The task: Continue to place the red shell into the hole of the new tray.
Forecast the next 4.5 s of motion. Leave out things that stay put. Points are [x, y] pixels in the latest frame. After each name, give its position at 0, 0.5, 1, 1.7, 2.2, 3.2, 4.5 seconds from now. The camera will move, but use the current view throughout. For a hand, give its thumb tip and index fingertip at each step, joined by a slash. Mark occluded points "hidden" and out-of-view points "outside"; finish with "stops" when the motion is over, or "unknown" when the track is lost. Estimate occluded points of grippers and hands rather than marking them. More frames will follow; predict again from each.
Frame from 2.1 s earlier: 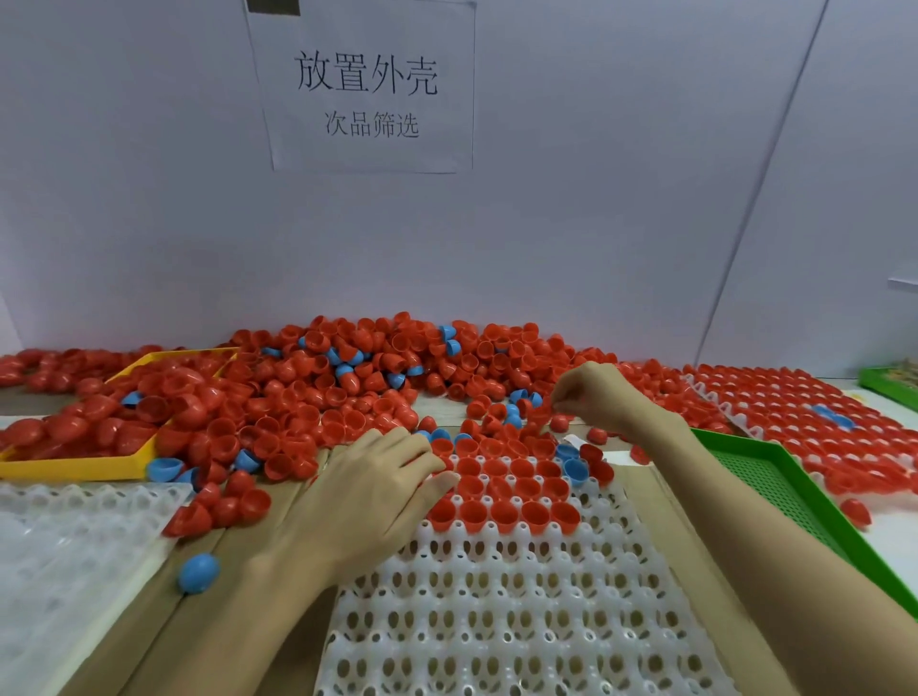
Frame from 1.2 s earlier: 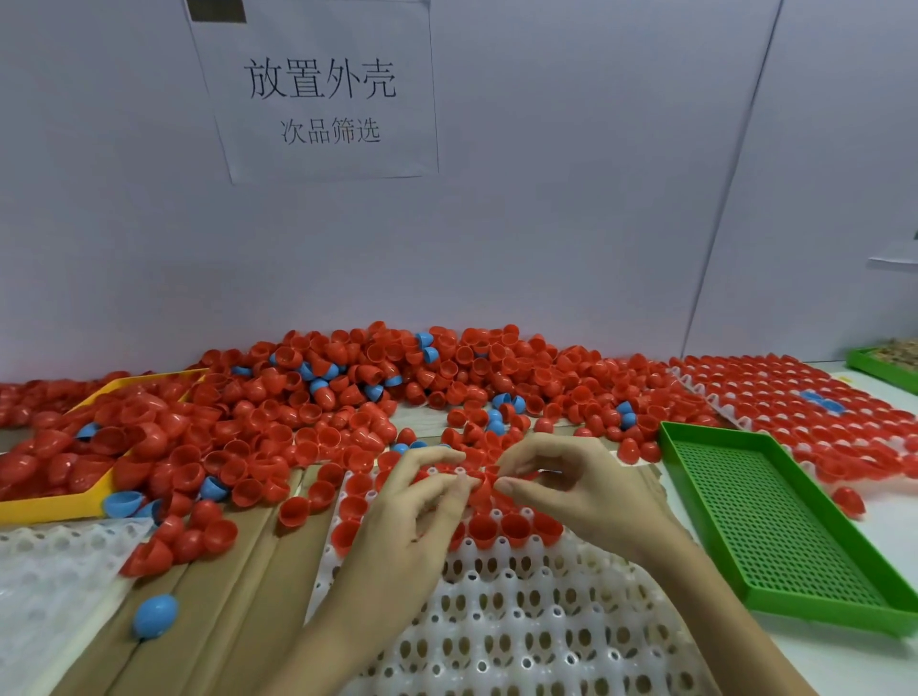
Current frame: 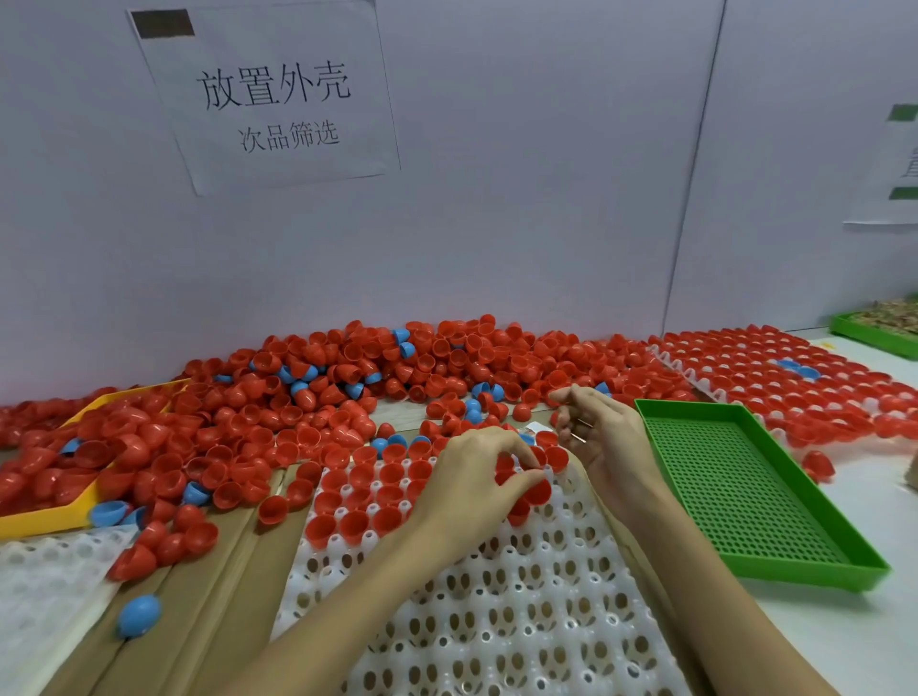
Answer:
red plastic shell: hidden hidden hidden [439, 408] [508, 484] [511, 496] [511, 496]
left hand: [546, 467]/[538, 463] [537, 496]/[525, 489] [211, 404]/[204, 404] [441, 404]/[438, 403] [477, 493]/[498, 486] [499, 392]/[501, 386] [445, 472]/[438, 426]
right hand: [569, 389]/[547, 398] [575, 388]/[553, 397] [573, 389]/[551, 397] [573, 388]/[552, 397] [568, 390]/[547, 399] [573, 387]/[549, 397] [533, 401]/[514, 414]

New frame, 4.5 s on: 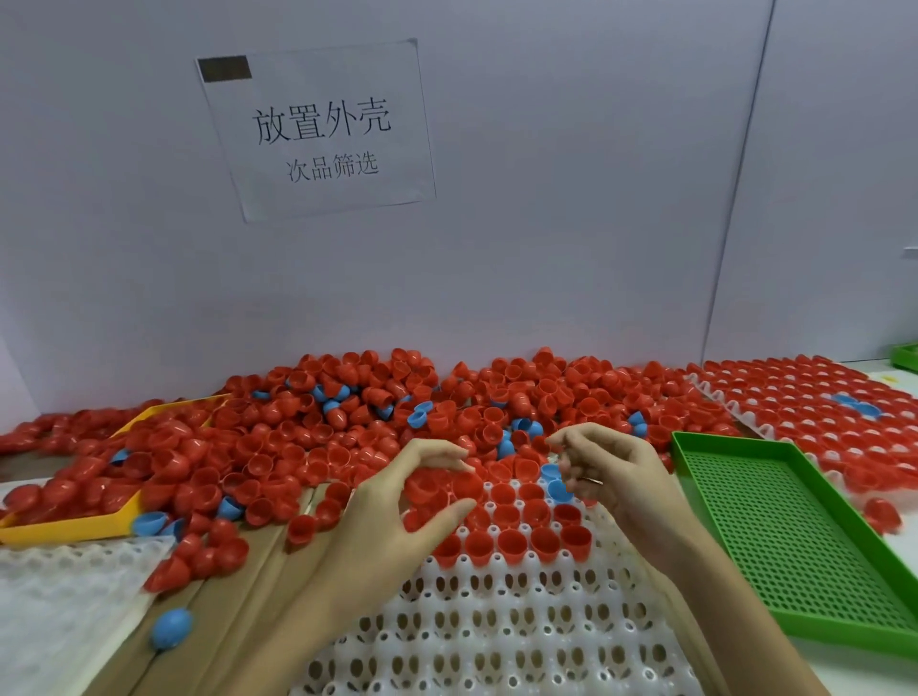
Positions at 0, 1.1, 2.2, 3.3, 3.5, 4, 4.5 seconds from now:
red plastic shell: [427, 492] [452, 507] [603, 540] stops
red plastic shell: hidden [400, 535] [409, 518] [320, 577] [314, 613] [317, 621] [317, 621]
red plastic shell: hidden hidden hidden hidden hidden [292, 531] [319, 507]
left hand: [473, 505]/[467, 457] [473, 518]/[467, 520] [445, 532]/[417, 485] [347, 560]/[347, 557] [334, 600]/[338, 599] [302, 505]/[305, 510] [313, 510]/[317, 496]
right hand: [565, 434]/[544, 446] [474, 528]/[473, 497] [585, 491]/[590, 499] [522, 460]/[506, 461] [532, 462]/[510, 467] [543, 463]/[522, 469] [536, 464]/[515, 472]

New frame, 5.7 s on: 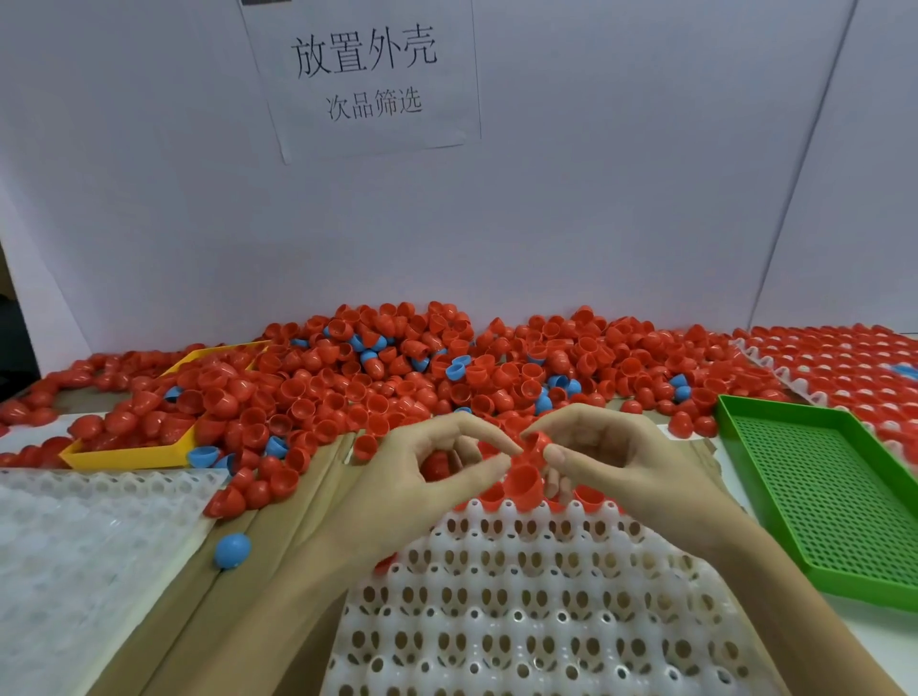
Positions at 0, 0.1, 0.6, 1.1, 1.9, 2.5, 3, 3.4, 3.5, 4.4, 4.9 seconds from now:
red plastic shell: [526, 472] [526, 479] [416, 517] [421, 543] stops
red plastic shell: hidden hidden hidden hidden hidden [454, 457] [507, 472] [508, 492] [500, 494] [461, 541] [461, 541]
left hand: [506, 460]/[513, 451] [519, 483]/[522, 463] [420, 506]/[411, 507] [388, 458]/[395, 453] [345, 397]/[353, 374] [457, 450]/[464, 395] [487, 458]/[503, 440] [508, 495]/[510, 459] [491, 496]/[499, 470] [439, 440]/[450, 441] [472, 360]/[483, 357]
right hand: [546, 451]/[528, 441] [540, 459]/[521, 443] [557, 454]/[534, 454] [567, 442]/[544, 446] [586, 426]/[559, 432] [559, 452]/[535, 440] [540, 472]/[527, 472] [534, 484]/[512, 466] [539, 476]/[512, 438] [585, 422]/[555, 417] [585, 421]/[556, 420]

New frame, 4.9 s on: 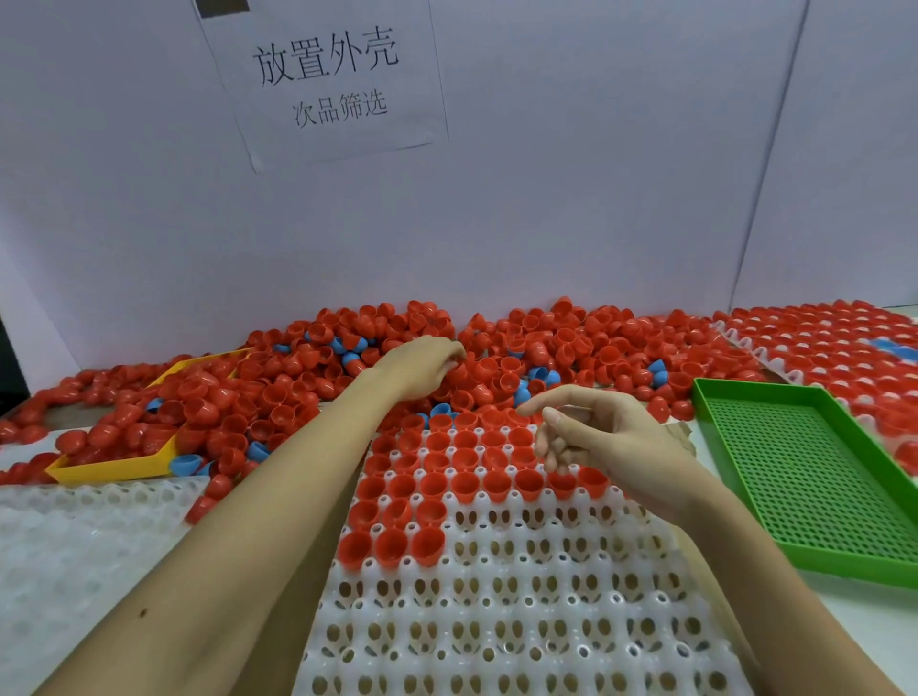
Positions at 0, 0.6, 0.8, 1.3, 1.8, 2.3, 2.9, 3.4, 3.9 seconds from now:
red plastic shell: [459, 367] [455, 370] [482, 436] [486, 465] [463, 523] stops
red plastic shell: hidden hidden hidden hidden hidden hidden hidden [347, 425] [360, 452]
left hand: [448, 357]/[461, 353] [450, 375]/[454, 362] [476, 445]/[482, 423] [471, 449]/[468, 456] [462, 520]/[465, 515] [442, 566]/[420, 549] [280, 404]/[259, 399] [348, 422]/[352, 391] [367, 447]/[392, 439]
right hand: [545, 412]/[519, 412] [550, 409]/[527, 405] [522, 427]/[503, 402] [487, 487]/[496, 457] [530, 426]/[514, 418] [540, 417]/[521, 417] [546, 418]/[525, 417] stops

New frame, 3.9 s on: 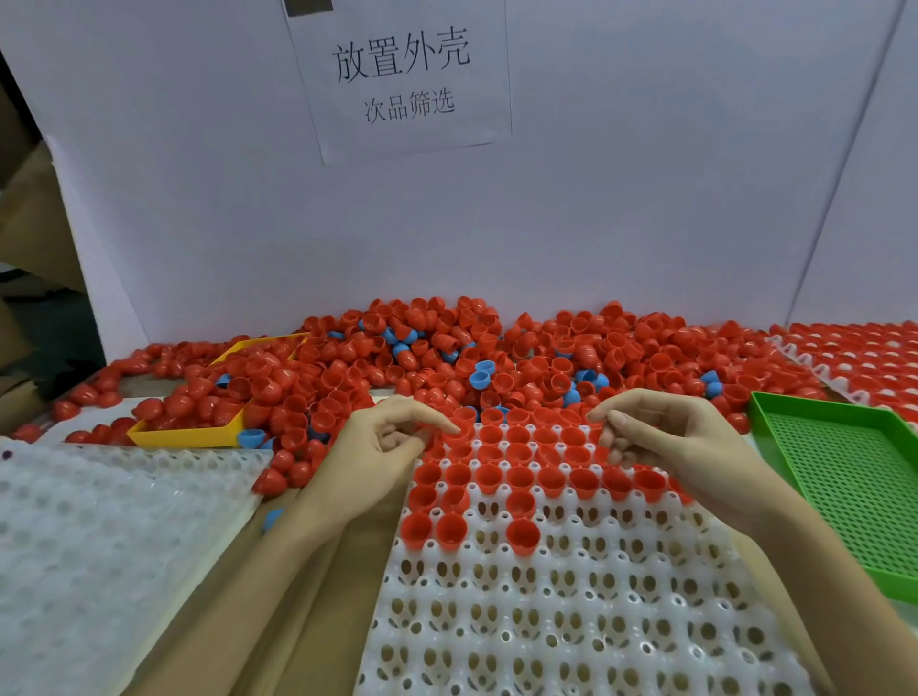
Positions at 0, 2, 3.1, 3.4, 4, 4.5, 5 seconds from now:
red plastic shell: [423, 438] [488, 525] stops
blue plastic shell: hidden hidden [486, 373] [478, 376] [514, 433] [495, 422] [540, 442]
red plastic shell: hidden hidden [501, 385] [498, 390] [560, 457] hidden hidden
left hand: [429, 433]/[456, 427] [486, 526]/[496, 510] [495, 387]/[495, 371] [489, 387]/[486, 368] [533, 455]/[527, 428] [504, 440]/[504, 416] [534, 469]/[539, 438]
right hand: [614, 418]/[591, 419] [625, 415]/[601, 415] [618, 413]/[600, 412] [613, 415]/[595, 412] [571, 442]/[563, 427] [644, 393]/[665, 338] [581, 419]/[568, 402]

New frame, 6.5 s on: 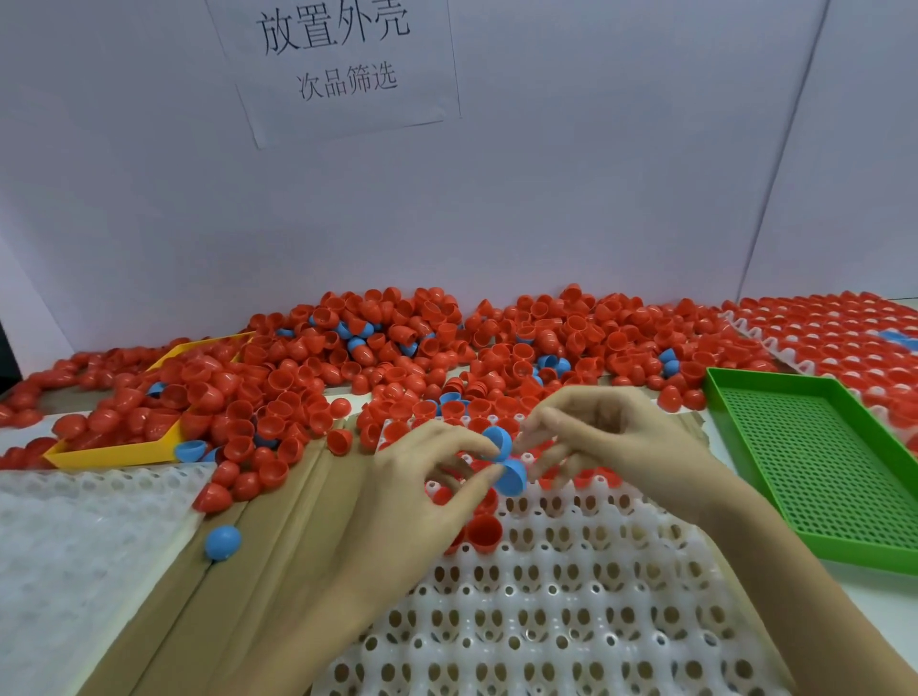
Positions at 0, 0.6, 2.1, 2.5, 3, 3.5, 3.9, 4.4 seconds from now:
blue plastic shell: [503, 461] [519, 519] stops
red plastic shell: hidden hidden [517, 400] [519, 433] [529, 492] [556, 518] [548, 517] [548, 517]
left hand: [499, 471]/[500, 454] [538, 525]/[534, 498] [506, 428]/[516, 383] [502, 455]/[514, 414] [534, 519]/[540, 475] [583, 574]/[582, 498] [503, 389]/[523, 388] [531, 385]/[548, 378]
right hand: [539, 415]/[520, 429] [617, 362]/[595, 370] [555, 399]/[537, 364] [553, 405]/[536, 392] [603, 380]/[580, 371] [627, 372]/[602, 368] [639, 364]/[616, 358] [635, 364]/[610, 361]

